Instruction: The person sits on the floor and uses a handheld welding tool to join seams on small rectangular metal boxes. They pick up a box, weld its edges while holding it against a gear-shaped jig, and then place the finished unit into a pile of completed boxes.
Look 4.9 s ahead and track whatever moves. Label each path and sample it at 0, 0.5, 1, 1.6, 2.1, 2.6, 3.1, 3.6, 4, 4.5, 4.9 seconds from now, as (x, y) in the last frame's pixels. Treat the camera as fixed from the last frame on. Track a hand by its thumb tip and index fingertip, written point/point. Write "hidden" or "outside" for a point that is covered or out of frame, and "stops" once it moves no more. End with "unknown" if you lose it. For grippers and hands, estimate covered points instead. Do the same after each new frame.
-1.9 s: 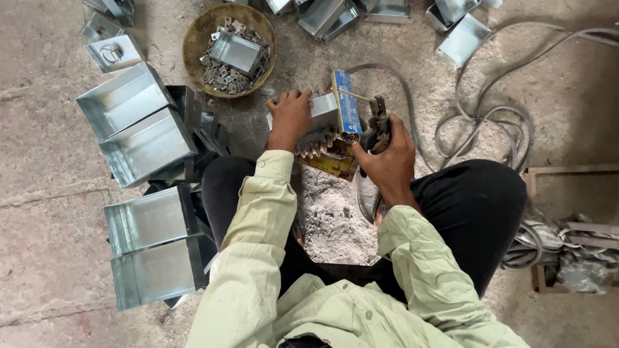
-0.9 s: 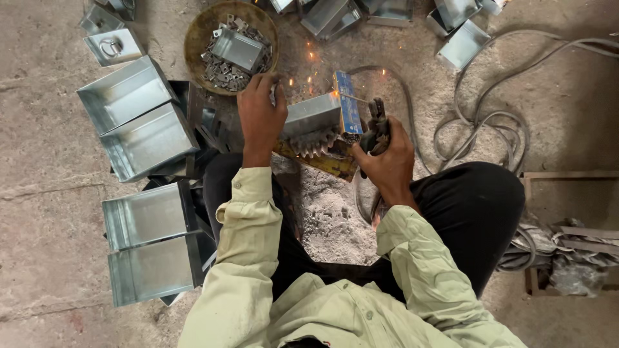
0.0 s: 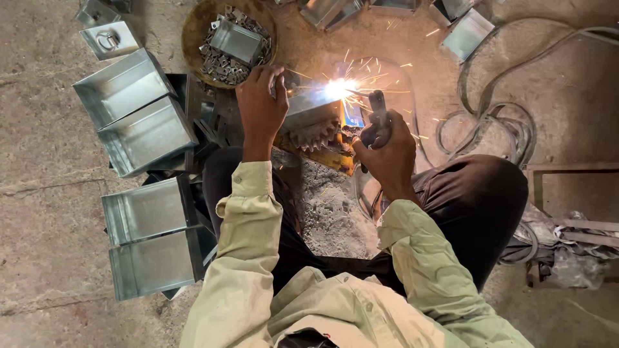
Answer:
rectangular sheet-metal box: (311, 109) (311, 109) (318, 93) (287, 94) stops
left hand: (280, 76)/(281, 68) (279, 78)/(272, 66) (323, 110)/(305, 101) (287, 93)/(282, 90) (285, 101)/(292, 103) (289, 91)/(295, 97) (288, 91)/(293, 102) (287, 92)/(294, 103) (288, 92)/(294, 104) (290, 98)/(290, 97) (289, 93)/(293, 102)

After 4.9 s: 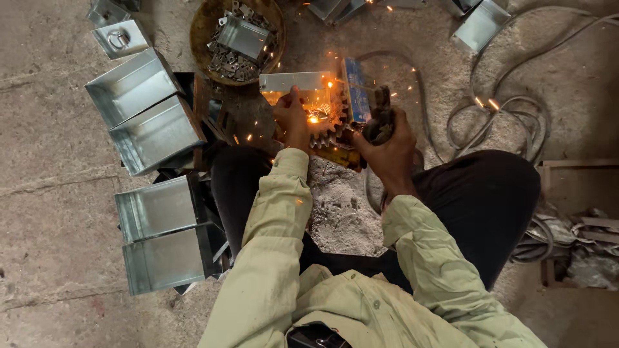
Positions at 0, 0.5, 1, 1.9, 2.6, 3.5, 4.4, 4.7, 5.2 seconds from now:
black welding electrode holder: (380, 116) (389, 114) (395, 114) (394, 124) (414, 111) (375, 115) stops
rectangular sheet-metal box: (295, 86) (282, 94) hidden hidden hidden hidden hidden hidden hidden
rectangular sheet-metal box: (167, 259) (167, 259) (167, 259) (179, 268) (325, 101) (311, 100) stops
left hand: (295, 88)/(299, 97) (280, 91)/(280, 95) unknown
right hand: (359, 133)/(381, 110) (361, 128)/(392, 108) (366, 128)/(395, 110) (365, 137)/(406, 115) (395, 115)/(413, 107) (359, 139)/(388, 102) stops

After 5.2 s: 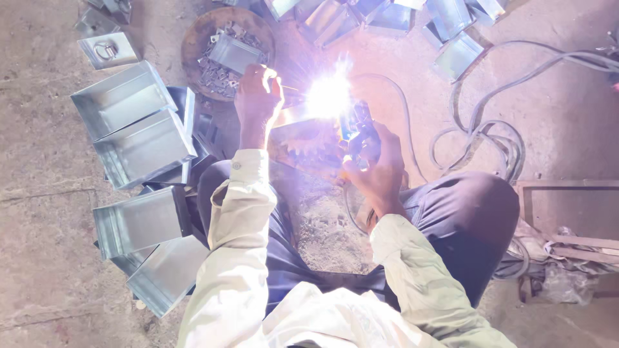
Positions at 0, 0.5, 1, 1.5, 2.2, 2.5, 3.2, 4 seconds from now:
black welding electrode holder: (362, 133) (373, 130) (379, 127) (371, 133) (364, 135) (363, 134) (369, 130) (375, 126)
rectangular sheet-metal box: (302, 120) (302, 120) (313, 117) (288, 106) (294, 105) (294, 105) (295, 109) (297, 114)
left hand: (277, 80)/(274, 77) (272, 76)/(269, 71) (309, 126)/(302, 109) (290, 104)/(284, 100) (290, 108)/(294, 110) (290, 106)/(294, 108) (290, 106)/(294, 109) (311, 120)/(308, 114)
right hand: (349, 156)/(374, 122) (354, 151)/(383, 122) (358, 152)/(392, 120) (355, 155)/(388, 122) (349, 158)/(376, 123) (348, 158)/(375, 123) (347, 158)/(376, 127) (355, 152)/(389, 120)

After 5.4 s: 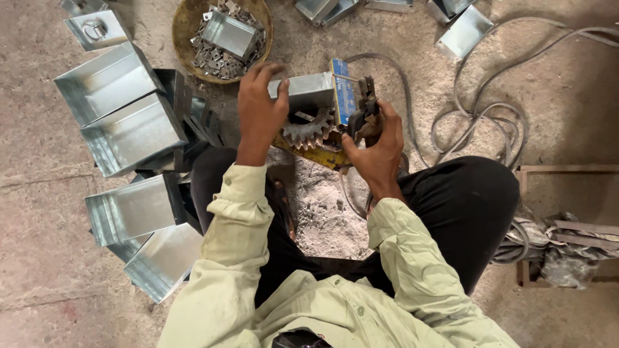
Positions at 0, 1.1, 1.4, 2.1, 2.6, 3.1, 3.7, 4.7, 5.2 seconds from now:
black welding electrode holder: (366, 109) (370, 108) (371, 108) (382, 106) (374, 112) (367, 113) stops
rectangular sheet-metal box: (303, 92) (303, 92) (303, 92) (312, 89) (291, 81) (295, 76) stops
left hand: (285, 82)/(282, 69) (282, 75)/(278, 67) (280, 73)/(278, 64) (311, 100)/(304, 76) (290, 78)/(281, 76) (293, 76)/(294, 78) (292, 79)/(295, 80) stops
right hand: (347, 135)/(379, 100) (349, 135)/(381, 100) (350, 134)/(381, 99) (355, 127)/(396, 95) (352, 132)/(389, 99) (349, 133)/(381, 100) stops

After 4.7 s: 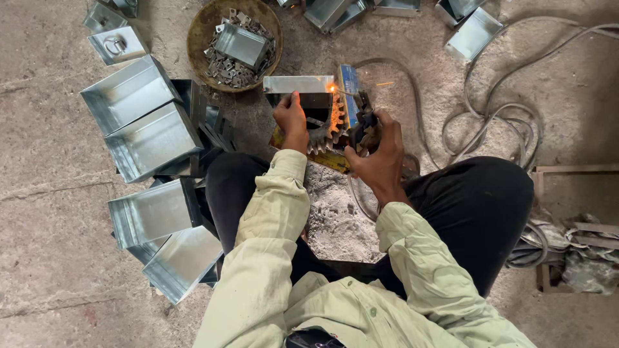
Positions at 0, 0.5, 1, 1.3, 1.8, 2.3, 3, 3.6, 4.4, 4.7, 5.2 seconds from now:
black welding electrode holder: (365, 123) (366, 124) (380, 118) (390, 115) (398, 119) (401, 124) (385, 127) (382, 134) (373, 119) (366, 127) (378, 130)
rectangular sheet-metal box: (299, 90) (298, 88) (298, 91) (293, 93) (286, 98) hidden hidden hidden hidden hidden hidden
rectangular sheet-metal box: (152, 213) (152, 213) (152, 213) (152, 213) (152, 213) (152, 213) (143, 229) (126, 193) (298, 110) (298, 109) (303, 108)
left hand: (295, 91)/(301, 94) (297, 90)/(302, 96) (293, 98)/(290, 98) (264, 107)/(272, 104) (284, 92)/(285, 94) (300, 16)/outside (146, 257)/(140, 233) (127, 240)/(118, 226) (302, 117)/(306, 95) (299, 116)/(305, 91) (299, 118)/(297, 84)
right hand: (350, 146)/(375, 110) (352, 145)/(377, 111) (354, 142)/(393, 110) (361, 136)/(404, 109) (370, 135)/(413, 111) (374, 138)/(416, 115) (363, 140)/(399, 120) (364, 145)/(395, 126) (348, 139)/(387, 112) (341, 146)/(379, 117) (355, 140)/(387, 128)

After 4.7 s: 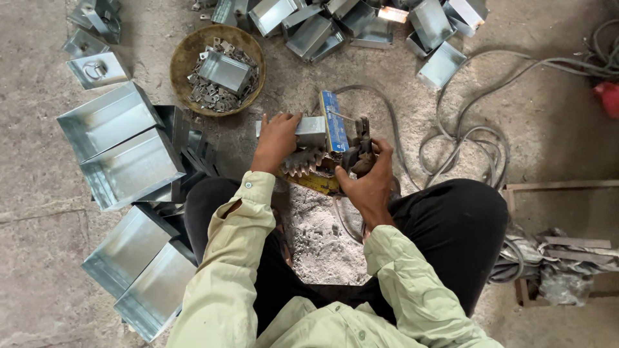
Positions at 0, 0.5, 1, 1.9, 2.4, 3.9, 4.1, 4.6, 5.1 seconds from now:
black welding electrode holder: (362, 147) (372, 150) (373, 145) (376, 144) (385, 142) (370, 144) (382, 140) (387, 141) (388, 139)
rectangular sheet-metal box: (293, 130) (299, 130) (302, 129) (309, 127) (309, 127) (309, 127) (309, 127) (309, 130) (328, 139)
left hand: (295, 137)/(300, 114) (295, 139)/(292, 107) (277, 106)/(273, 82) (270, 94)/(264, 71) (264, 88)/(256, 68) (278, 97)/(271, 75) (270, 91)/(260, 73) (300, 145)/(294, 119) (314, 153)/(309, 132)
right hand: (338, 165)/(374, 138) (351, 159)/(381, 147) (352, 159)/(377, 144) (356, 160)/(379, 143) (362, 157)/(385, 143) (349, 159)/(376, 143) (360, 153)/(388, 137) (363, 152)/(395, 141) (366, 149)/(398, 139)

